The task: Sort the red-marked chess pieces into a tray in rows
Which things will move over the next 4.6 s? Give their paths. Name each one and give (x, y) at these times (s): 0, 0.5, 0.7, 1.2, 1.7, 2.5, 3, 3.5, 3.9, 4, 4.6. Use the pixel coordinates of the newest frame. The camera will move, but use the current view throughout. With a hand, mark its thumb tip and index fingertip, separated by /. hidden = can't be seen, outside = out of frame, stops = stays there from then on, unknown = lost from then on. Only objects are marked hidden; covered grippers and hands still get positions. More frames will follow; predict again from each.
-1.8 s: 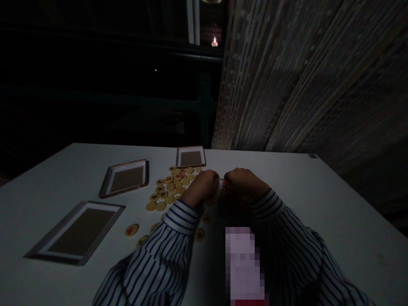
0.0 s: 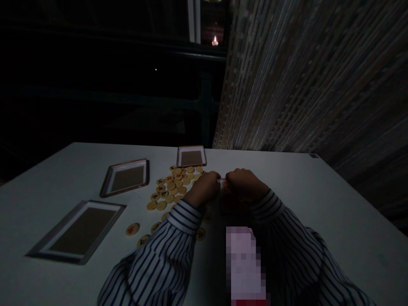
left hand: (216, 182)/(220, 179) (216, 182)/(220, 179) (216, 182)/(220, 180) (216, 182)/(220, 179) (216, 182)/(220, 179) (217, 182)/(221, 180) (217, 182)/(221, 179) (216, 182)/(220, 179) (216, 180)/(220, 177) (216, 178)/(219, 174) (213, 165)/(214, 167)
right hand: (229, 182)/(230, 181) (229, 183)/(229, 182) (228, 183)/(228, 182) (227, 183)/(228, 182) (228, 183)/(228, 182) (228, 183)/(228, 182) (228, 184)/(228, 183) (230, 182)/(229, 181) (236, 175)/(235, 176) (237, 173)/(236, 174) (237, 166)/(237, 167)

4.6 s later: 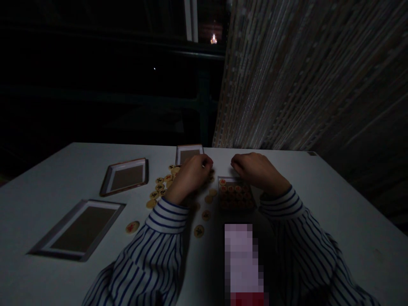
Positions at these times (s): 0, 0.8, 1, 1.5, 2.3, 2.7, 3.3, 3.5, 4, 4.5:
small white-bordered rectangular lid: (189, 154) (189, 154) (189, 154) (189, 154) (189, 154) (189, 154) (189, 154) (189, 154) (189, 154) (174, 154)
left hand: (211, 163)/(213, 165) (202, 156)/(201, 160) (200, 155)/(199, 158) (199, 155)/(200, 158) (196, 154)/(197, 155) (197, 153)/(197, 153) (159, 153)/(159, 155) (156, 157)/(158, 160) (160, 175)/(165, 174) (163, 178)/(169, 173)
right hand: (234, 164)/(235, 165) (232, 163)/(232, 164) (232, 164)/(230, 164) (231, 163)/(229, 163) (230, 164)/(227, 159) (227, 166)/(223, 162) (226, 167)/(222, 164) (225, 167)/(222, 165) (208, 170)/(206, 168) (197, 163)/(199, 165)

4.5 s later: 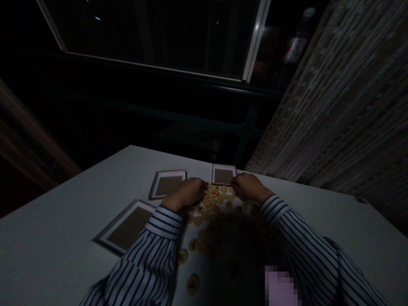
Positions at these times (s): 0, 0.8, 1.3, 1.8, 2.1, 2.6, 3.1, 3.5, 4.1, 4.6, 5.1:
round wooden chess piece with red mark: hidden hidden hidden hidden hidden hidden hidden (206, 186) (193, 181) (192, 184) (197, 185)
round wooden chess piece: hidden hidden hidden hidden (214, 193) (216, 193) (227, 185) (222, 183) (209, 184) (201, 186) hidden
left hand: (205, 193)/(208, 189) (204, 193)/(207, 189) (204, 195)/(209, 195) (203, 195)/(207, 197) (204, 195)/(208, 197) (204, 196)/(207, 198) (205, 195)/(207, 198) (205, 195)/(207, 197) (194, 183)/(194, 181) (194, 184)/(192, 184) (198, 185)/(197, 185)
right hand: (236, 185)/(236, 187) (233, 180)/(234, 183) (221, 183)/(218, 183) (215, 194)/(215, 193) (215, 194)/(216, 195) (219, 196)/(219, 195) (229, 187)/(229, 186) (224, 186)/(223, 183) (211, 185)/(210, 184) (201, 187)/(201, 186) (218, 191)/(216, 187)

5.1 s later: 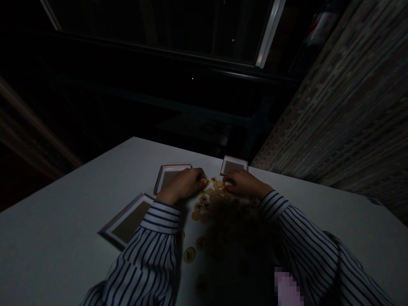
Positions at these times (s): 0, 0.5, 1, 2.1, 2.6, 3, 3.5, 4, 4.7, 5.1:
round wooden chess piece with red mark: (204, 181) (206, 182) (209, 183) (223, 178) (239, 185) (262, 199) (294, 202) (300, 199) (290, 199) (288, 200)
left hand: (206, 182)/(204, 181) (207, 183)/(206, 182) (212, 186)/(211, 185) (227, 180)/(224, 177) (243, 188)/(240, 183) (268, 204)/(263, 196) (295, 208)/(296, 197) (302, 200)/(298, 196) (290, 197)/(287, 195) (287, 198)/(287, 197)
right hand: (226, 188)/(223, 183) (223, 182)/(223, 180) (223, 179)/(224, 179) (261, 185)/(255, 181) (286, 191)/(277, 185) (297, 201)/(285, 196) (301, 202)/(293, 198) (306, 200)/(297, 197) (290, 206)/(284, 195) (291, 206)/(283, 196)

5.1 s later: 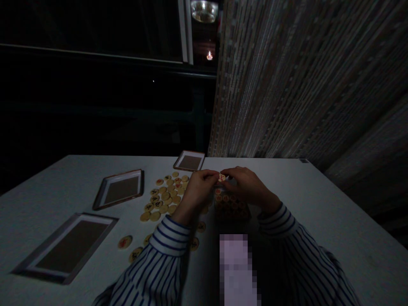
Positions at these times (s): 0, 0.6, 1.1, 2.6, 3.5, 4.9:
round wooden chess piece with red mark: (222, 178) (224, 180) (227, 188) (226, 190) stops
left hand: (220, 176)/(222, 176) (216, 178)/(218, 176) (213, 185)/(216, 182) (213, 190)/(217, 191) stops
right hand: (222, 182)/(219, 176) (225, 184)/(222, 178) (229, 191)/(228, 189) stops

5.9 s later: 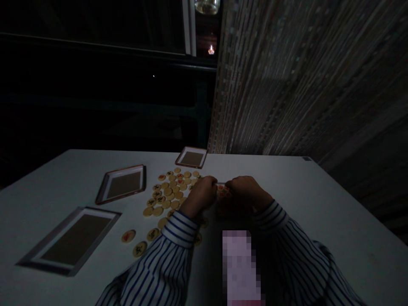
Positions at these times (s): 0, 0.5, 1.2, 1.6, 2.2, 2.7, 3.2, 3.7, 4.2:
left hand: (215, 186)/(219, 188) (216, 186)/(219, 187) (215, 185)/(218, 187) (215, 183)/(218, 183) (198, 171)/(200, 167) (171, 167)/(175, 162) (163, 176)/(168, 169) (160, 170)/(162, 166) (161, 170)/(163, 166)
right hand: (231, 190)/(229, 188) (231, 191)/(229, 189) (232, 188)/(229, 186) (235, 182)/(232, 181) (235, 180)/(231, 178) (226, 180)/(222, 178) (196, 174)/(196, 173) (178, 175)/(182, 175) (177, 178)/(180, 177)

